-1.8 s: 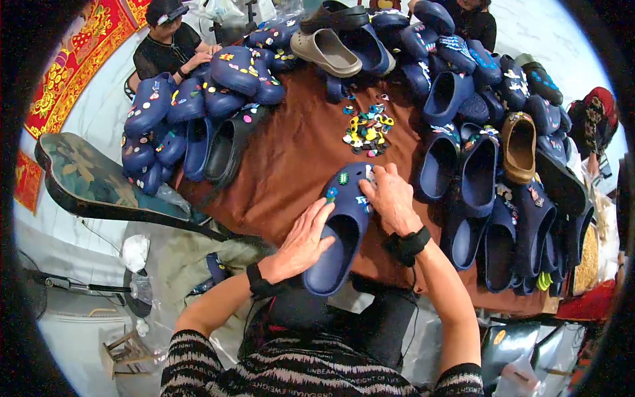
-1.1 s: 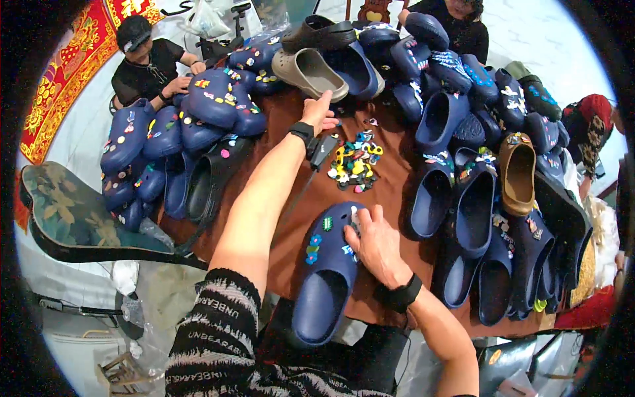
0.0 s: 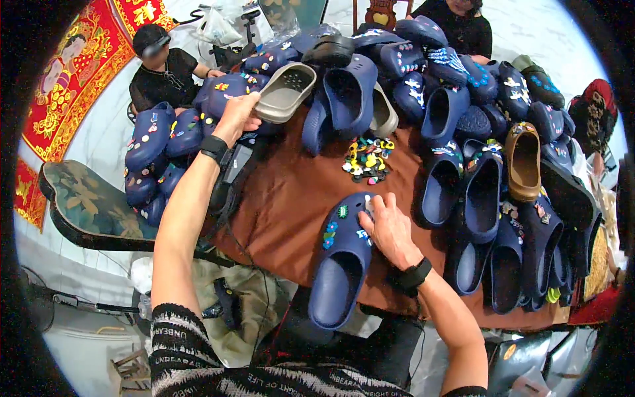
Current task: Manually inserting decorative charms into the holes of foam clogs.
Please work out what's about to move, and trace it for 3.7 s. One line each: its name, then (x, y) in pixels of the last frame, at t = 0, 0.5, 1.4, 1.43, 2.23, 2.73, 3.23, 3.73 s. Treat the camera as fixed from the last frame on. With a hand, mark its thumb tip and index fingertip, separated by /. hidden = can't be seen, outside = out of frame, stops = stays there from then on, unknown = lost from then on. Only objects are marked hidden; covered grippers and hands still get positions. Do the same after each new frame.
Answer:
black clog: (327, 51) (327, 51) (323, 58) (323, 57) (273, 52) (250, 105) (286, 193) (299, 206)
beige clog: (286, 92) (295, 111) (289, 108) stops
plain navy clog: (350, 95) (350, 95) (360, 111) (363, 110) (333, 63) (320, 70) stops
beige clog: (383, 112) (383, 112) (383, 112) (383, 112) (383, 112) (363, 102) (350, 85) (354, 92)
left hand: (260, 94)/(261, 103) (280, 126)/(291, 133) (328, 89)/(346, 67) (326, 86)/(342, 64) (265, 93)/(281, 68) (240, 186)/(239, 164) (254, 279)/(261, 272) (281, 261)/(292, 253)
right hand: (361, 216)/(374, 205) (363, 208)/(375, 197) (375, 129)/(384, 139) (380, 125)/(387, 134) (351, 70)/(356, 82) (373, 136)/(375, 132) (351, 111)/(352, 109) (360, 271)/(362, 232)

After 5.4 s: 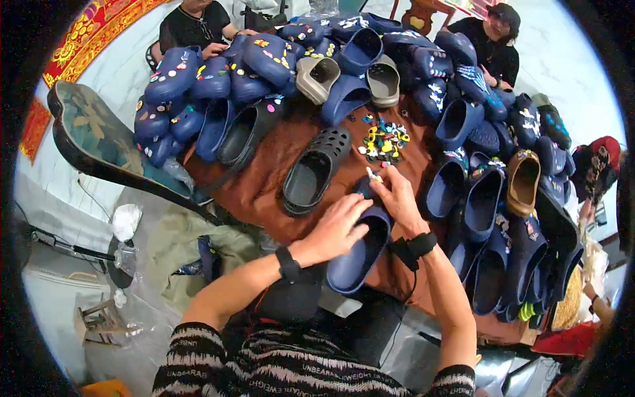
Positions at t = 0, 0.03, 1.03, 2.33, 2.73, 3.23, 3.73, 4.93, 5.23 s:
black clog: (316, 171) (316, 171) (318, 185) (319, 186) (316, 185) (319, 185) (318, 187) (328, 181) (317, 194)
white character charm: (373, 176) (375, 175) (354, 152) (348, 155) (344, 157) stops
left hand: (357, 223)/(366, 200) (358, 222)/(365, 200) (340, 211)/(329, 202) (337, 210)/(329, 200) (337, 209)/(330, 199) (337, 213)/(331, 196) (336, 211)/(327, 203) (332, 215)/(331, 199) (350, 238)/(364, 211)
right hand: (373, 182)/(380, 180) (374, 181)/(381, 179) (356, 151)/(360, 154) (350, 156)/(355, 152) (348, 160)/(354, 158) (345, 155)/(346, 145) (339, 164)/(340, 147) (387, 203)/(403, 200) (386, 203)/(399, 197)

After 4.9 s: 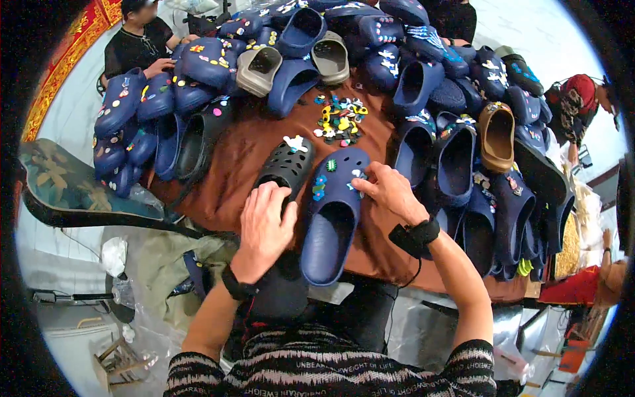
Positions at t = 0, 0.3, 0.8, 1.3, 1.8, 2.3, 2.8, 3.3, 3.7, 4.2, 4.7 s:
black clog: (284, 175) (276, 190) (276, 190) (272, 182) (272, 183) (272, 184) (277, 190) stops
blue and white lettering charm: (354, 186) (353, 187) (344, 177) (297, 156) (292, 166) (289, 166) (296, 171) stops
left hand: (295, 208)/(291, 192) (320, 228)/(327, 198) (323, 228)/(334, 196) (286, 195)/(283, 184) (299, 186)/(302, 176) (300, 188)/(297, 172) (303, 211)/(305, 191) (323, 224)/(331, 191) stops
right hand: (352, 183)/(369, 177) (351, 184)/(365, 175) (338, 180)/(348, 174) (303, 153)/(309, 156) (299, 176)/(303, 172) (302, 171)/(305, 164) (371, 162)/(372, 159) (363, 175)/(361, 167) (332, 174)/(337, 152) (336, 167)/(340, 167) (341, 152)/(339, 149)

